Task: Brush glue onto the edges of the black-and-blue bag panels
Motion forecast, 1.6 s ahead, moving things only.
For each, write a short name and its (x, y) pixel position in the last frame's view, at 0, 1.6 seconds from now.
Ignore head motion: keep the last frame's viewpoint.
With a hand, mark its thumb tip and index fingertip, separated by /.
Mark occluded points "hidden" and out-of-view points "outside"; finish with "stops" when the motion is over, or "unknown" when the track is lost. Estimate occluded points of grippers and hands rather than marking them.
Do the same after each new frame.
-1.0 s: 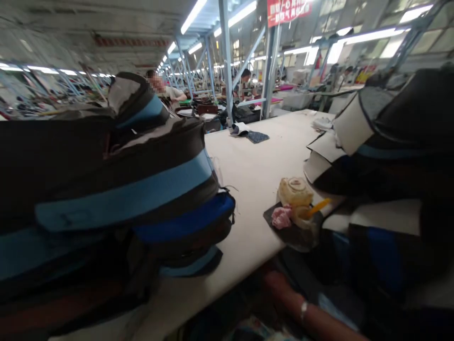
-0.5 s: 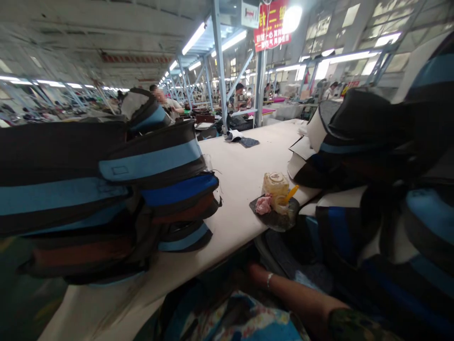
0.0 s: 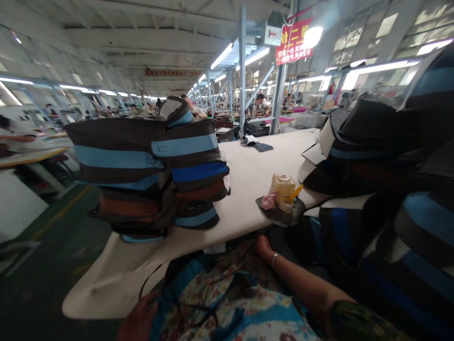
right hand: (251, 244)/(254, 242) (238, 273)/(239, 277)

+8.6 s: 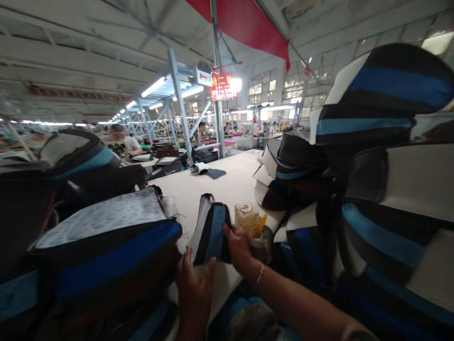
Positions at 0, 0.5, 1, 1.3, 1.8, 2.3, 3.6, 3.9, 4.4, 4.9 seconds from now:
yellow-handled glue brush: (262, 224) (262, 224) (262, 221) (267, 234) (272, 215) (246, 206) (257, 209) (254, 212) (262, 199) (247, 253)
black bag with light-blue stripe: (211, 234) (210, 252) (214, 263) (211, 268) (216, 256) (221, 253) (221, 257) (223, 257) (219, 259) (207, 271)
left hand: (210, 259)/(192, 249) (210, 270)/(207, 274) (214, 292)/(213, 291) (209, 290)/(207, 281) (217, 262)/(217, 246) (227, 258)/(227, 241) (224, 268)/(236, 247) (227, 270)/(242, 252) (217, 272)/(232, 252) (201, 272)/(201, 259)

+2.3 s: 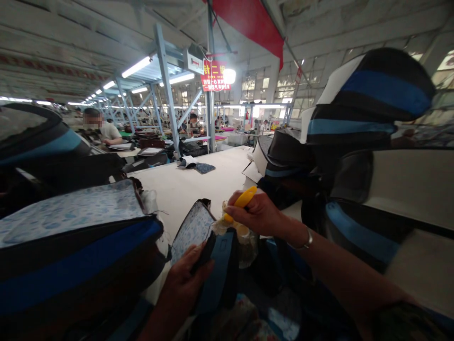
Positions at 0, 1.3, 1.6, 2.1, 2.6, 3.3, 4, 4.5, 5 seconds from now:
yellow-handled glue brush: (237, 206) (250, 209) (245, 212) (255, 198) (235, 256) (229, 224) (257, 193) (290, 200) (328, 208)
black bag with light-blue stripe: (207, 254) (206, 258) (208, 259) (204, 261) (190, 276) (200, 284) (197, 291) (230, 285) (263, 279)
left hand: (213, 260)/(213, 241) (209, 270)/(223, 248) (212, 272)/(230, 252) (201, 275)/(219, 253) (183, 277)/(184, 262) (188, 272)/(193, 260) (150, 304)/(158, 280) unknown
right hand: (229, 208)/(232, 215) (237, 211)/(246, 224) (235, 214)/(249, 224) (248, 195)/(252, 205) (236, 236)/(235, 247) (224, 214)/(224, 223) (246, 191)/(241, 187) unknown

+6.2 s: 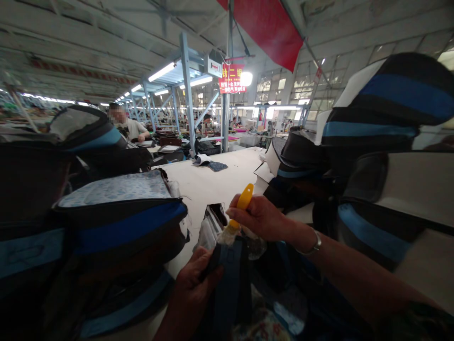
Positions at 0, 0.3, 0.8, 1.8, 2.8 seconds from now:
yellow-handled glue brush: (238, 211) (242, 215) (265, 196) (260, 200) (252, 227)
black bag with light-blue stripe: (224, 267) (223, 265) (225, 264) (227, 265) (210, 285)
left hand: (222, 264)/(226, 271) (218, 263)/(223, 270) (221, 269)/(226, 250) (223, 271)/(233, 257) (191, 269)/(200, 249)
right hand: (229, 210)/(234, 220) (235, 219)/(241, 227) (253, 193)/(256, 206) (250, 204)/(256, 213) (257, 208)/(252, 224)

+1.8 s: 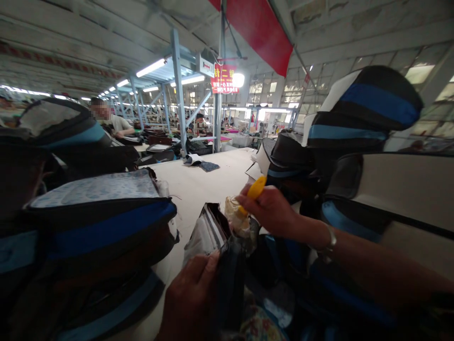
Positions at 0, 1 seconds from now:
yellow-handled glue brush: (249, 198) (241, 223)
black bag with light-blue stripe: (216, 263) (199, 283)
left hand: (213, 270)/(223, 255) (180, 268)/(189, 248)
right hand: (239, 203)/(245, 211) (245, 205)/(241, 221)

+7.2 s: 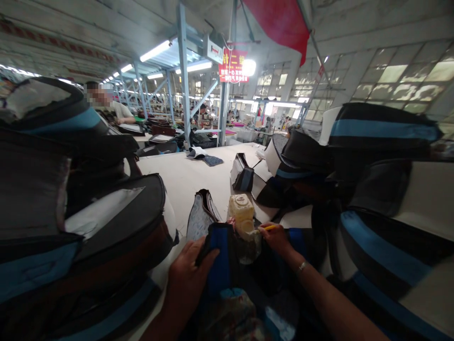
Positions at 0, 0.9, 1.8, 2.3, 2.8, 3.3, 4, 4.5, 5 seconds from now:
yellow-handled glue brush: (264, 228) (248, 213) (268, 214) (264, 214) (282, 255) (239, 275) (254, 213) (288, 201) (291, 231)
black bag with royal-blue stripe: (212, 248) (221, 248) (226, 250) (228, 250) (226, 273) (206, 267) (208, 283) (212, 279) (227, 279)
left hand: (216, 250)/(213, 241) (230, 251)/(233, 259) (237, 257)/(243, 248) (241, 258)/(248, 250) (214, 250)/(214, 246) (192, 288)/(195, 253) (196, 265)/(200, 249) (180, 282)/(187, 263) unknown
right hand: (257, 222)/(260, 227) (241, 211)/(250, 224) (256, 210)/(271, 226) (249, 220)/(263, 232) (285, 220)/(282, 239) (248, 239)/(240, 263) (236, 213)/(232, 222) (279, 199)/(273, 191) (284, 266)/(274, 234)

